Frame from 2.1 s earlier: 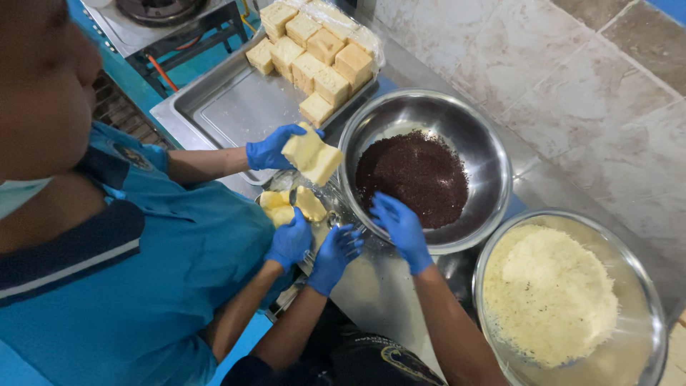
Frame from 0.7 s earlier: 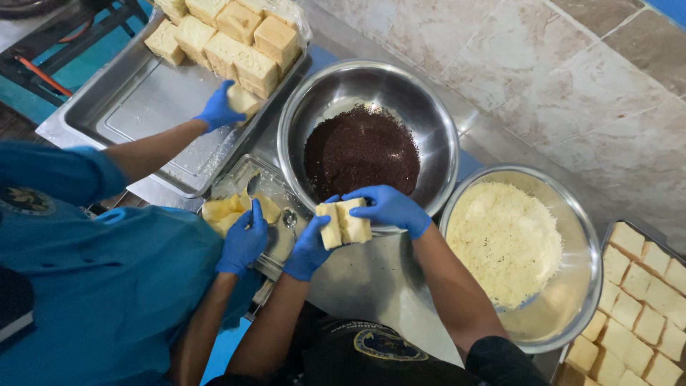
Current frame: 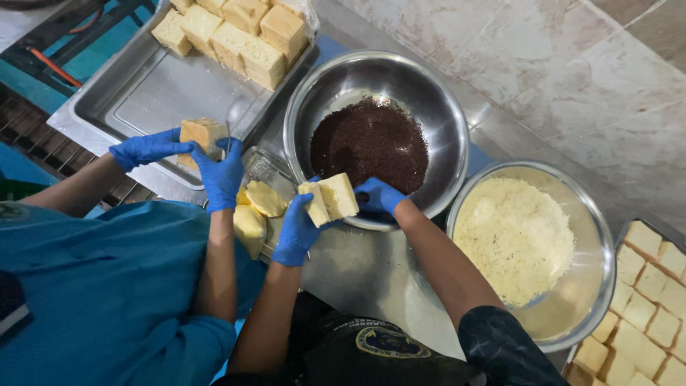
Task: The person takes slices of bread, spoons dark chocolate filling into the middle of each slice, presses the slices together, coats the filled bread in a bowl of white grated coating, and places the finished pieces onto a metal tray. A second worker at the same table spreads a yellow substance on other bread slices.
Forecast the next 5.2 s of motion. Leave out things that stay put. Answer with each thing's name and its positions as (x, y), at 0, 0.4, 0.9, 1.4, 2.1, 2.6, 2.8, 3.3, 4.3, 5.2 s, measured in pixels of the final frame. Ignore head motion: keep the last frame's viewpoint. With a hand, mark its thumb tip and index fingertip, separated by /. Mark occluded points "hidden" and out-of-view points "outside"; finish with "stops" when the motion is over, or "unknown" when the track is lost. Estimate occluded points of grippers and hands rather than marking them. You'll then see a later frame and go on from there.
split white bread slice: (328, 199) (349, 191) (360, 186) (358, 187) (344, 182) (333, 177) (337, 179) (354, 182) (345, 179) (408, 230)
left hand: (308, 196)/(317, 179) (330, 183)/(339, 174) (348, 174)/(351, 169) (345, 171)/(358, 168) (328, 169)/(338, 167) (316, 165)/(327, 164) (322, 167)/(330, 164) (338, 165)/(354, 165) (327, 165)/(342, 166) (396, 213)/(406, 211)
right hand: (351, 205)/(348, 193) (352, 203)/(346, 206) (378, 173)/(371, 171) (370, 183)/(360, 180) (376, 169)/(367, 158) (346, 206)/(338, 199) (361, 200)/(355, 195) (364, 174)/(358, 168) (376, 162)/(366, 150) (460, 277)/(464, 258)

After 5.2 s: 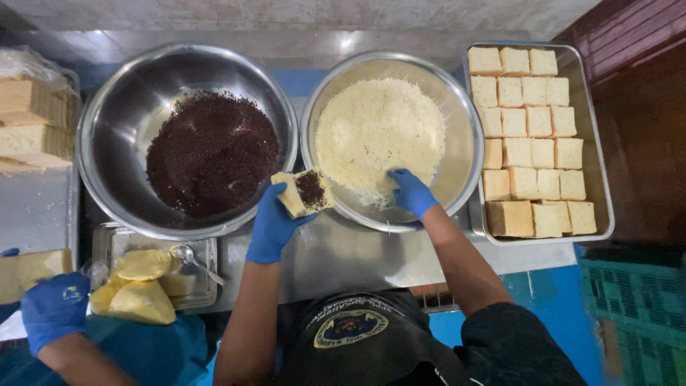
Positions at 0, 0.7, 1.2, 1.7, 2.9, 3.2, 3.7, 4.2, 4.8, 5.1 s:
split white bread slice: (303, 192) (348, 187) (359, 182) (365, 179) (368, 178) (367, 178) (367, 180) (372, 190) (366, 181) (367, 181)
left hand: (280, 186)/(295, 175) (330, 177)/(336, 169) (341, 173)/(349, 165) (354, 164)/(360, 160) (355, 163)/(359, 160) (354, 163)/(359, 159) (350, 167)/(358, 161) (360, 176)/(369, 166) (347, 170)/(353, 162) (349, 170)/(356, 162)
right hand: (390, 192)/(383, 174) (378, 210)/(369, 199) (382, 210)/(378, 205) (384, 181)/(375, 173) (382, 162)/(375, 159) (388, 168)/(382, 163) (408, 166)/(399, 159) (384, 173)/(374, 162) (394, 193)/(393, 176) (390, 197)/(390, 187)

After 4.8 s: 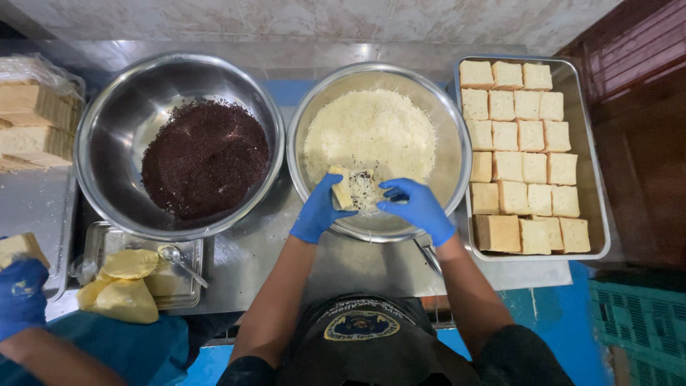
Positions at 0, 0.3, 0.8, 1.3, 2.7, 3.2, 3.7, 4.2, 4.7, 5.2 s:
split white bread slice: (356, 190) (357, 189) (355, 190) (363, 193) (523, 238) (520, 238) hidden hidden hidden hidden
split white bread slice: (21, 251) (21, 251) (21, 251) (21, 251) (21, 251) (21, 251) (21, 251) (135, 238) (195, 223) (178, 234)
left hand: (336, 177)/(345, 170) (339, 178)/(348, 170) (336, 178)/(346, 172) (353, 181)/(353, 167) (373, 197)/(373, 190) (377, 198)/(378, 190) (271, 203)/(283, 192) (161, 238)/(169, 209) (183, 268)/(173, 257) (176, 266)/(188, 270)
right hand: (382, 203)/(383, 186) (379, 206)/(379, 196) (398, 182)/(398, 169) (383, 189)/(378, 178) (537, 236)/(533, 228) (526, 236)/(529, 233) (510, 180)/(508, 173) (210, 211)/(199, 197) (242, 183)/(232, 176) (245, 206)/(232, 190)

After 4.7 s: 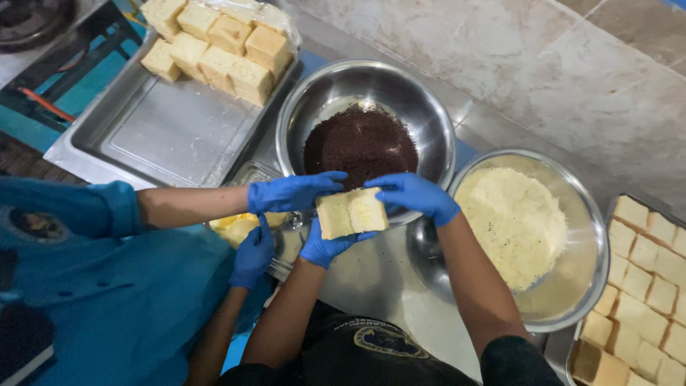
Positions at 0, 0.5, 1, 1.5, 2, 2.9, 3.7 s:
split white bread slice: (352, 212) (308, 209) (312, 207) (339, 187) (353, 186) (330, 180) (340, 182)
left hand: (267, 232)/(263, 218) (267, 228)/(269, 236) (262, 235)/(262, 216) (338, 186)/(341, 174) (331, 171)/(357, 170) (313, 169)/(335, 165) (317, 169)/(341, 168)
right hand: (379, 193)/(369, 182) (348, 209)/(343, 189) (342, 216)/(337, 210) (379, 176)/(373, 174) (367, 172)/(360, 170) (393, 180)/(385, 171) (377, 183)/(371, 181)

